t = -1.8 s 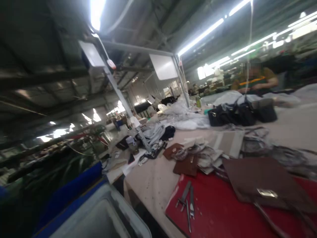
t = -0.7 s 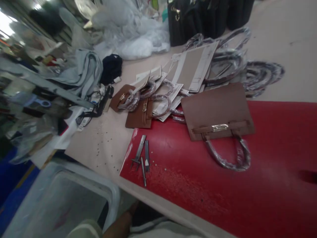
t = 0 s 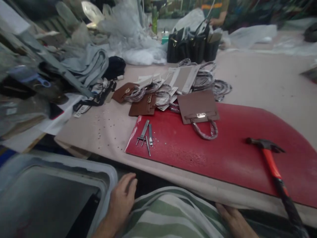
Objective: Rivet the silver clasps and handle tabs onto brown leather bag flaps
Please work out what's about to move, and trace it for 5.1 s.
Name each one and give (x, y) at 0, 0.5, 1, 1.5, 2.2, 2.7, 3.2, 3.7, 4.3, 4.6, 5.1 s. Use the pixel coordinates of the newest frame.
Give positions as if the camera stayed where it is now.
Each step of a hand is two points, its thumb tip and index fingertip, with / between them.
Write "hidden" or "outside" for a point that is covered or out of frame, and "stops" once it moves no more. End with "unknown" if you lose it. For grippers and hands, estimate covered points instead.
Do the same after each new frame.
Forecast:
brown leather bag panel with handle: (198, 108) (198, 108) (198, 108) (198, 108) (198, 112) (192, 132) (190, 138) (191, 137) (188, 134) stops
two-pronged metal punch: (144, 132) (144, 132) (144, 132) (144, 132) (144, 132) (144, 132) (144, 132) (147, 133) (147, 133) (140, 130) (161, 141)
brown leather strap with silver clasp: (201, 116) (201, 116) (201, 116) (201, 116) (202, 119) (192, 141) (190, 146) (192, 147) (187, 147) stops
left hand: (133, 179)/(135, 175) (132, 145)/(130, 140) (133, 146)/(129, 142) (138, 150)/(134, 145) (139, 155)/(137, 148) (135, 152)/(136, 148) (148, 139)/(144, 139) (146, 141)/(143, 139) (144, 141)/(142, 140) (145, 133)/(139, 132) (165, 144)/(164, 140)
right hand: (216, 198)/(212, 200) (225, 163)/(228, 155) (226, 163)/(226, 155) (231, 165)/(230, 158) (216, 141)/(212, 139) (195, 172)/(193, 173) (191, 178)/(193, 183) (195, 159)/(196, 162) (185, 148)/(185, 139) stops

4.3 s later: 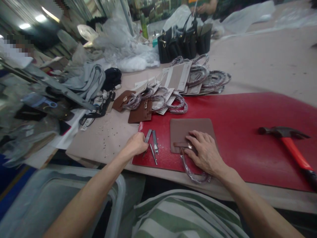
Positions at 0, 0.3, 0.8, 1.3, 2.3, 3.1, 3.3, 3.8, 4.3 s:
two-pronged metal punch: (148, 137) (141, 134) (162, 140) (160, 137) (172, 133) (172, 137) (170, 138) (172, 135) (174, 134)
left hand: (146, 145)/(144, 145) (145, 137)/(139, 137) (165, 146)/(164, 142) (165, 147)/(167, 142) (174, 143)/(175, 140) (173, 145)/(175, 142) (172, 146)/(175, 143) (173, 144)/(177, 141) (175, 144)/(178, 141)

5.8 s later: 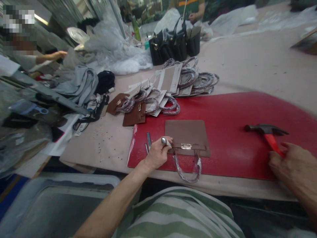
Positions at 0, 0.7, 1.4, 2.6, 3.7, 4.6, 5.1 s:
brown leather bag panel with handle: (187, 138) (187, 138) (180, 131) (187, 135) (186, 136) (183, 133) (182, 134)
claw hammer with orange and black handle: (278, 151) (276, 139) (268, 149) stops
two-pronged metal punch: (166, 142) (166, 149) (165, 160) (184, 167) (187, 157) (182, 145) (183, 146)
brown leather strap with silver clasp: (186, 146) (186, 146) (181, 144) (188, 147) (188, 147) (179, 147) (174, 147)
left hand: (168, 146)/(172, 143) (168, 149)/(171, 146) (167, 153)/(170, 148) (175, 134)/(168, 140) (171, 134)/(168, 140) (173, 151)/(175, 145) (174, 151)/(171, 143)
right hand: (274, 151)/(283, 146) (247, 146)/(255, 138) (183, 139)/(182, 134) (178, 162)/(173, 153) (177, 148)/(181, 158) (173, 141)/(177, 149) (175, 142)/(181, 150)

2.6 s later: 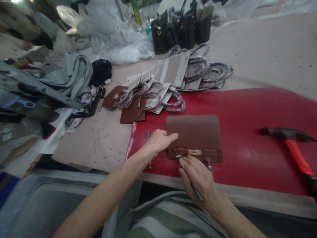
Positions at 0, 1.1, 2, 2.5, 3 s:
two-pronged metal punch: (191, 178) (195, 167) (188, 150) (189, 151) (184, 149)
brown leather strap with silver clasp: (195, 152) (195, 152) (184, 151) (178, 150) hidden
left hand: (180, 135)/(171, 142) (175, 135)/(171, 142) (177, 156)/(180, 149) (178, 155)/(175, 146) (175, 151)/(179, 150)
right hand: (184, 170)/(178, 160) (182, 155)/(188, 167) (177, 145)/(182, 154) (180, 146)/(187, 156) (176, 147)/(176, 152)

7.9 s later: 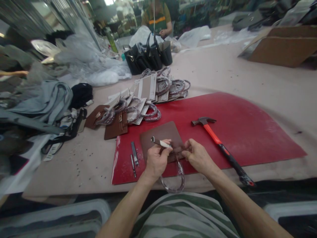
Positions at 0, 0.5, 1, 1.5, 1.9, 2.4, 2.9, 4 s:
brown leather bag panel with handle: (162, 138) (157, 140) (156, 139) (155, 138) (155, 138) (156, 138) (155, 141) (154, 141)
two-pronged metal punch: (161, 143) (158, 145) (154, 146) (156, 146) (157, 146) (158, 146) (159, 146) (164, 146)
brown leather strap with silver clasp: (174, 149) (171, 153) (169, 148) (170, 148) (171, 148) (171, 148) (170, 150) (145, 159)
left hand: (169, 146)/(170, 144) (165, 148)/(166, 145) (164, 148)/(164, 146) (165, 149)/(165, 146) (166, 149)/(166, 147) (167, 149)/(167, 147) (166, 149)/(168, 148) (169, 148)/(170, 148)
right hand: (186, 152)/(185, 150) (184, 155)/(181, 155) (175, 146)/(175, 146) (175, 146)/(177, 146) (175, 146)/(176, 146) (175, 146)/(176, 147) (175, 147)/(176, 149) (196, 149)/(193, 147)

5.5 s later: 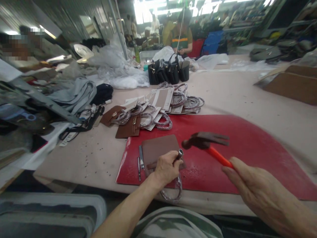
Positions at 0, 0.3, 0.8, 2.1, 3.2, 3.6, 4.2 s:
claw hammer with orange and black handle: (227, 163) (221, 157) (220, 162) stops
two-pronged metal punch: (179, 155) (180, 155) (179, 153) (144, 154) (110, 149) stops
brown leather strap with silver clasp: (153, 165) (153, 165) (153, 165) hidden (166, 163) (166, 165) (155, 179)
left hand: (178, 160)/(180, 161) (179, 160)/(181, 161) (175, 160)/(181, 155) (148, 152)/(150, 156) (155, 164)/(154, 163) (152, 167)/(156, 168) (150, 168)/(156, 171)
right hand: (223, 162)/(231, 171) (221, 158)/(225, 166) (176, 159)/(175, 156) (150, 171)/(148, 160) (173, 164)/(174, 163) (179, 166)/(174, 166) (185, 167)/(178, 169)

